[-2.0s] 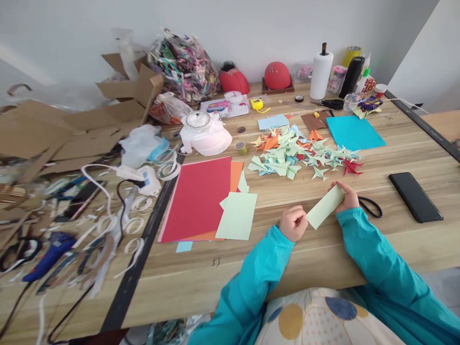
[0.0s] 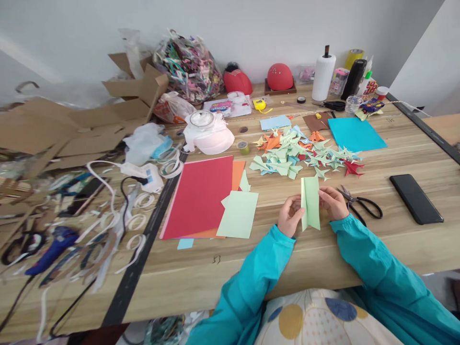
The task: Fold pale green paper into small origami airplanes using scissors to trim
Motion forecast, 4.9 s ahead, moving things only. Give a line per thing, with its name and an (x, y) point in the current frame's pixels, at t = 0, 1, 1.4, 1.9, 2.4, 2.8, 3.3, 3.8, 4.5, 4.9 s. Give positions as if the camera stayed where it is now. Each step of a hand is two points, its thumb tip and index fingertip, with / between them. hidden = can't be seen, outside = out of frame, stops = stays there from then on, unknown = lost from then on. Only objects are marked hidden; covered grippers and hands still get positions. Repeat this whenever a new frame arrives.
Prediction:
pale green paper sheet: (310, 203) (308, 212) (308, 215) (310, 212) (306, 211) stops
left hand: (305, 207)/(303, 199) (294, 202)/(292, 188) (297, 196)/(299, 199) (296, 194)/(297, 197) (293, 194)/(296, 193) stops
right hand: (319, 192)/(317, 190) (313, 198)/(313, 193) (314, 199)/(311, 193) (312, 196)/(311, 190) (311, 195)/(311, 194) (312, 198)/(302, 196) (310, 202)/(300, 201) stops

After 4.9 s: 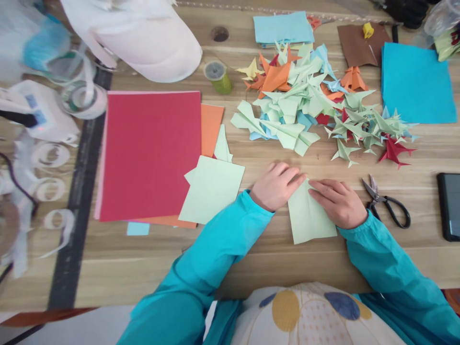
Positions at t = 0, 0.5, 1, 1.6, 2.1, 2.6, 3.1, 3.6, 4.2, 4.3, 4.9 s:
left hand: (299, 183)/(306, 176) (301, 183)/(307, 177) (307, 205)/(307, 177) (307, 203)/(309, 193) (308, 204)/(308, 195) (309, 204)/(310, 194) (310, 202)/(310, 195) (307, 205)/(311, 197) (308, 201)/(312, 197) (307, 201)/(312, 197) (316, 209)/(319, 194)
right hand: (321, 198)/(309, 194) (321, 198)/(308, 194) (319, 197)/(309, 194) (319, 195)/(309, 192) (319, 195)/(308, 192) (319, 195)/(309, 192) (318, 195)/(308, 192) (317, 195)/(308, 193) (325, 209)/(316, 198) (328, 212)/(320, 201) (321, 206)/(319, 192)

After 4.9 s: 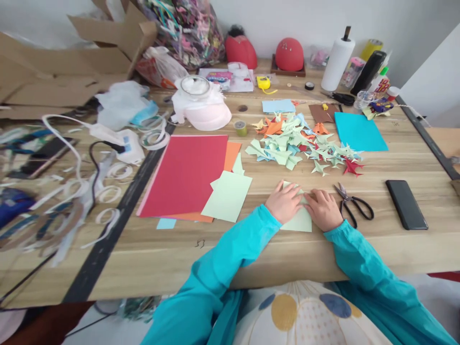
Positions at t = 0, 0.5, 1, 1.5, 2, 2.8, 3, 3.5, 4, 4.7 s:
left hand: (302, 205)/(304, 196) (309, 204)/(303, 188) (305, 208)/(302, 193) (302, 202)/(301, 194) (301, 199)/(299, 196) (297, 199)/(299, 194) (284, 190)/(283, 181) (288, 194)/(293, 183) (291, 200)/(296, 196) (292, 200)/(295, 197)
right hand: (306, 205)/(304, 195) (310, 206)/(307, 199) (309, 207)/(307, 199) (302, 200)/(299, 189) (302, 198)/(300, 189) (300, 191)/(297, 186) (300, 191)/(296, 186) (299, 190)/(295, 186) (299, 189)/(295, 183) (300, 189)/(292, 181)

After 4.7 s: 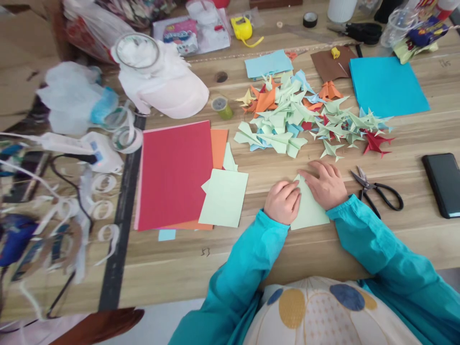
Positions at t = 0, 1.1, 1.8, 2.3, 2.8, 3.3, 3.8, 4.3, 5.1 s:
left hand: (300, 195)/(303, 191) (301, 194)/(304, 182) (300, 196)/(311, 184) (304, 194)/(300, 174) stops
right hand: (308, 180)/(298, 171) (303, 194)/(301, 174) (313, 176)/(313, 178) (313, 176)/(311, 176) (313, 175)/(310, 174) (312, 180)/(303, 177) (307, 187)/(303, 179) stops

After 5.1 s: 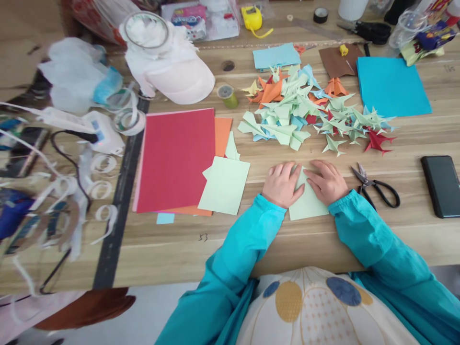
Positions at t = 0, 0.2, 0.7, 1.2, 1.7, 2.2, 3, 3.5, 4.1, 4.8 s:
left hand: (304, 185)/(302, 165) (304, 185)/(302, 165) (304, 185)/(298, 159) (304, 185)/(302, 165) (304, 185)/(303, 166) (291, 182)/(295, 165) (297, 192)/(307, 187) (298, 190)/(300, 187) (296, 187)/(297, 187) (296, 188)/(299, 179)
right hand: (308, 180)/(303, 172) (309, 180)/(303, 173) (309, 179)/(303, 173) (315, 182)/(312, 175) (307, 178)/(304, 172) (303, 181)/(300, 176) (306, 176)/(296, 168) (307, 175)/(297, 164) (307, 176)/(296, 163) (306, 175)/(300, 159)

